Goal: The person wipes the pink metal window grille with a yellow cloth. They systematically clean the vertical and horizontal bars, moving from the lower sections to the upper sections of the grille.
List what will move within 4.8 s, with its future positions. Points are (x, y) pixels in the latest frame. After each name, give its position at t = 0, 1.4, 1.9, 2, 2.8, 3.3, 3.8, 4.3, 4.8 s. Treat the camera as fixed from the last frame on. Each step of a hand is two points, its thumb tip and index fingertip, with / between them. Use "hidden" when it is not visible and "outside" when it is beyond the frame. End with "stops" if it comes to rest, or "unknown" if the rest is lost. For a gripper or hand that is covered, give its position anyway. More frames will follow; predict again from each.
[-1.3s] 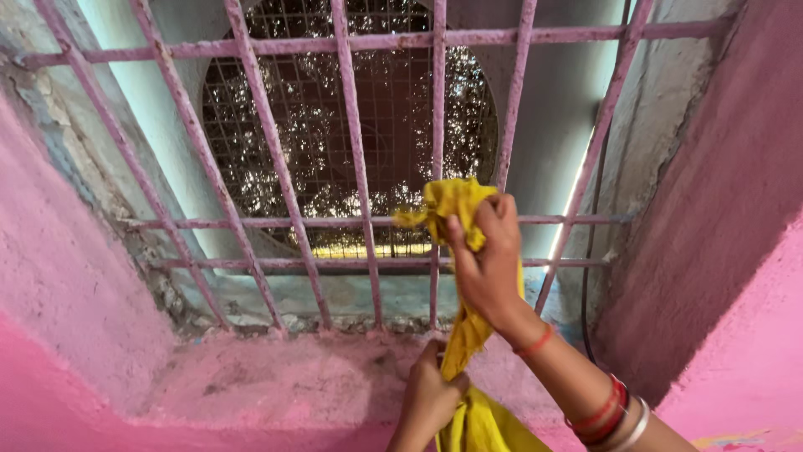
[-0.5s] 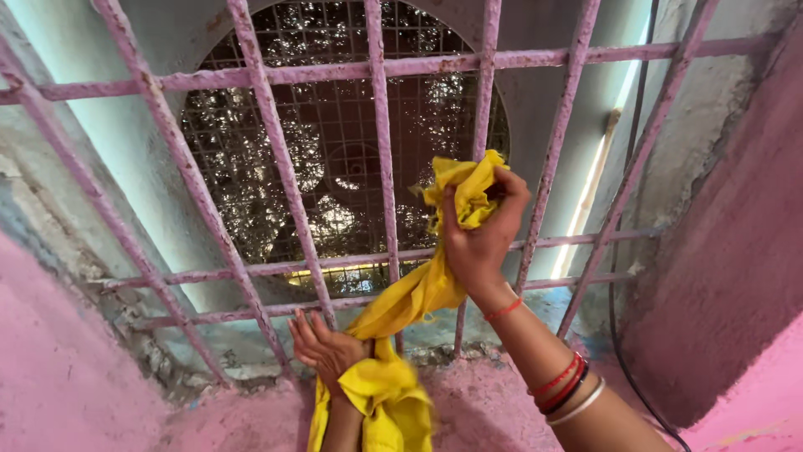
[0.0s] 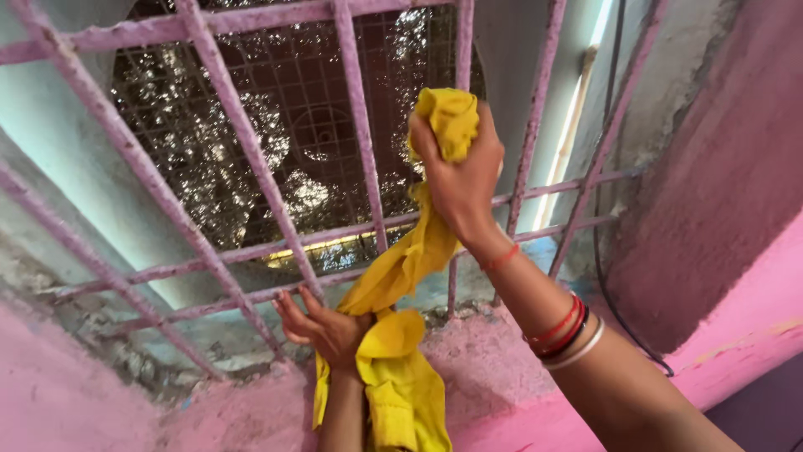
yellow cloth: (395, 276) (398, 293) (393, 282) (395, 294) (385, 278) (385, 261) (399, 309) (377, 271) (377, 290)
left hand: (368, 287)/(299, 287) (375, 263)/(302, 244) (363, 254)/(263, 212) (360, 243)/(272, 209) (338, 209)/(273, 204) (334, 199)/(278, 208) (323, 214)/(289, 211) (334, 217)/(287, 224) (335, 229)/(287, 240)
right hand: (427, 124)/(448, 112) (423, 191)/(466, 157) (443, 127)/(480, 79) (450, 156)/(467, 122) (430, 169)/(436, 156) (441, 51)/(444, 53) (439, 189)/(454, 168) (428, 106)/(443, 96) (427, 84)/(447, 78)

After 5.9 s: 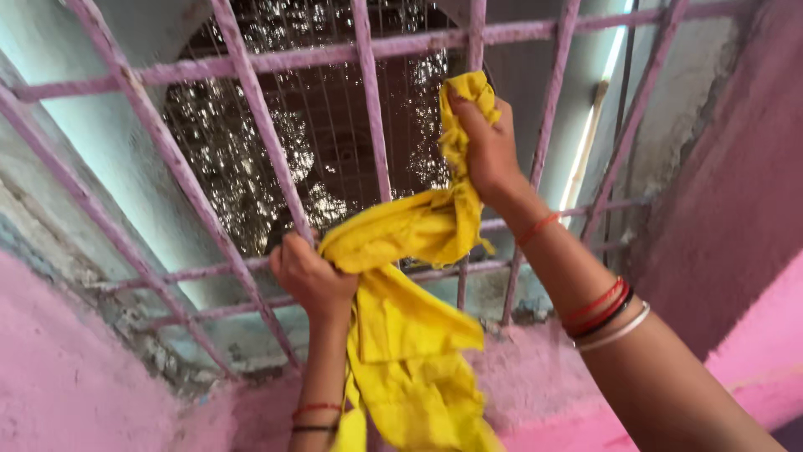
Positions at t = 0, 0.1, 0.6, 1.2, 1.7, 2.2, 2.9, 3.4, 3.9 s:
yellow cloth: (399, 289) (403, 287) (405, 309) (403, 240) (396, 290) (399, 311) (381, 266) (395, 284) (388, 277)
left hand: (365, 240)/(313, 245) (361, 232)/(314, 238) (358, 221)/(315, 221) (371, 236)/(316, 239) (362, 229)/(310, 231) (358, 226)/(312, 224) (363, 238)/(308, 231) (353, 228)/(306, 230) (355, 234)/(308, 234)
right hand: (456, 97)/(451, 104) (464, 102)/(457, 121) (453, 175)/(466, 168) (460, 67)/(458, 76) (446, 154)/(442, 158) (461, 192)/(470, 160) (439, 78)/(447, 71) (441, 160)/(442, 155) (436, 180)/(455, 165)

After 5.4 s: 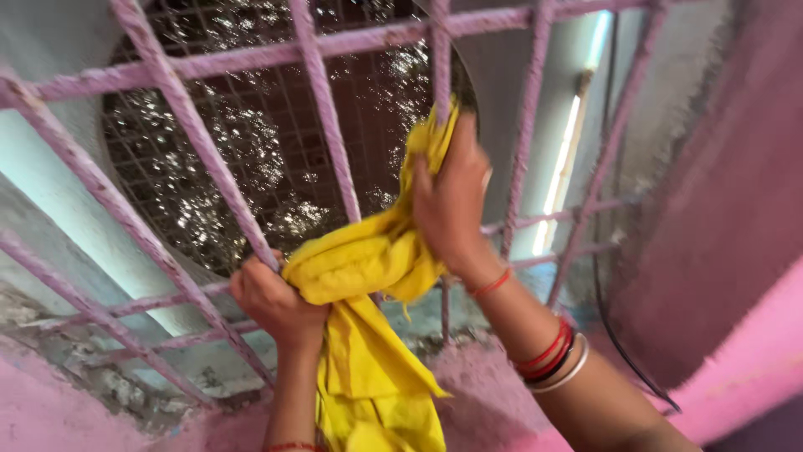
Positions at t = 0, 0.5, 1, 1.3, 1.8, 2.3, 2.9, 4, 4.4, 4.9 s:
yellow cloth: (370, 295) (370, 314) (376, 359) (366, 307) (351, 266) (372, 337) (358, 299) (388, 346) (371, 299) (376, 332)
left hand: (338, 261)/(278, 260) (326, 258)/(276, 259) (327, 252)/(275, 251) (333, 259)/(274, 261) (339, 265)/(274, 266) (328, 248)/(283, 251) (340, 261)/(281, 258) (322, 240)/(281, 248) (333, 263)/(278, 271) (334, 245)/(281, 253)
right hand: (420, 151)/(444, 129) (436, 188)/(420, 173) (438, 261)/(453, 223) (428, 126)/(445, 83) (426, 85)/(432, 111) (441, 166)/(435, 165) (423, 103)/(428, 90) (441, 165)/(447, 147) (432, 122)/(431, 120) (440, 173)/(441, 162)

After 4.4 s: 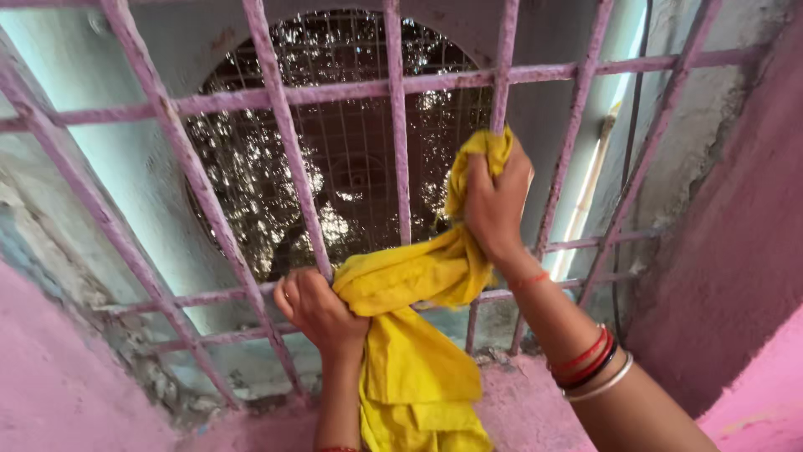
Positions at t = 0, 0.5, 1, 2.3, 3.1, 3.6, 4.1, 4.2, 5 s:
yellow cloth: (414, 308) (416, 340) (415, 314) (408, 323) (398, 317) (399, 322) (405, 325) (395, 306) (388, 292)
left hand: (380, 273)/(328, 279) (381, 257)/(333, 262) (385, 275)/(332, 272) (375, 265)/(341, 269) (378, 250)/(336, 248) (363, 261)/(337, 255) (366, 248)/(333, 250) (364, 251)/(328, 256) (355, 259)/(323, 266)
right hand: (478, 151)/(477, 150) (480, 197)/(481, 187) (484, 147)/(482, 153) (452, 233)/(491, 210) (398, 162)/(408, 144) (403, 180)/(409, 174) (391, 168)/(408, 162) (387, 128)/(399, 122) (377, 116)/(374, 118)

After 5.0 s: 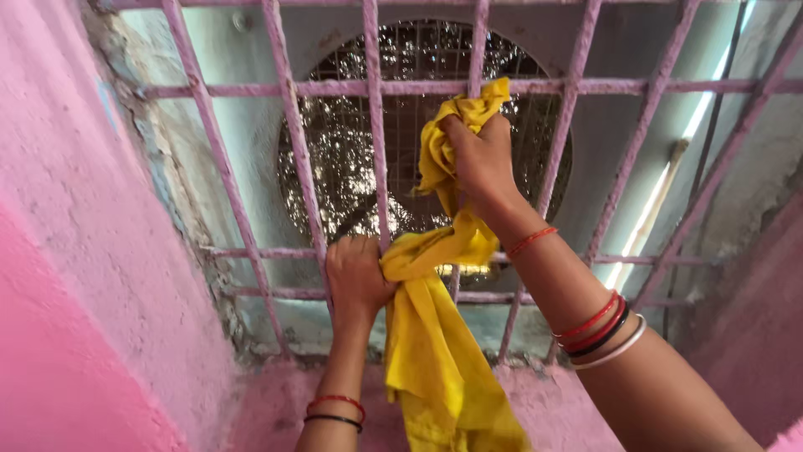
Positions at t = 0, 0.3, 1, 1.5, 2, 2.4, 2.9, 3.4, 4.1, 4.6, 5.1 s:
yellow cloth: (433, 289) (428, 324) (431, 299) (438, 333) (432, 323) (427, 312) (437, 325) (431, 319) (426, 322) (438, 355) (360, 320)
left hand: (406, 255)/(376, 257) (407, 257)/(377, 251) (413, 256)/(379, 256) (411, 248)/(384, 249) (406, 250)/(380, 245) (401, 259)/(378, 258) (406, 239)/(379, 240) (402, 281)/(376, 277) (396, 251)/(368, 254) (393, 257)/(380, 256) (316, 250)/(292, 228)
right hand: (447, 125)/(444, 127) (449, 187)/(455, 184) (450, 151)/(467, 138) (452, 185)/(464, 171) (445, 212)/(459, 207) (456, 150)/(460, 142) (446, 213)/(469, 211) (445, 164)/(462, 144) (432, 125)/(441, 134) (449, 257)/(467, 239) (375, 201)/(414, 173)

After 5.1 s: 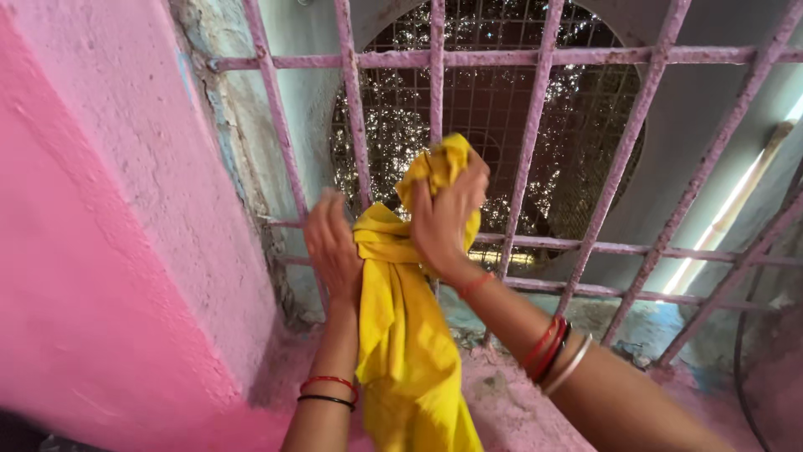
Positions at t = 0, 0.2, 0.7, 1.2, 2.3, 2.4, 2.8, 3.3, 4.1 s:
yellow cloth: (404, 295) (386, 269) (414, 316) (401, 284) (408, 328) (406, 306) (400, 277) (402, 292) (395, 281)
left hand: (362, 224)/(339, 202) (362, 227)/(356, 217) (376, 211)/(358, 214) (363, 217)/(352, 220) (368, 211)/(357, 216) (368, 212)/(356, 214) (368, 216)/(357, 221) (358, 219)/(352, 216) (352, 218)/(347, 213)
right hand: (423, 176)/(465, 147) (411, 128)/(429, 107) (414, 211)/(442, 185) (411, 157)/(426, 159) (416, 219)/(431, 197) (410, 197)/(426, 198) (409, 140)/(422, 148) (419, 141)/(434, 121) (403, 139)/(421, 111)

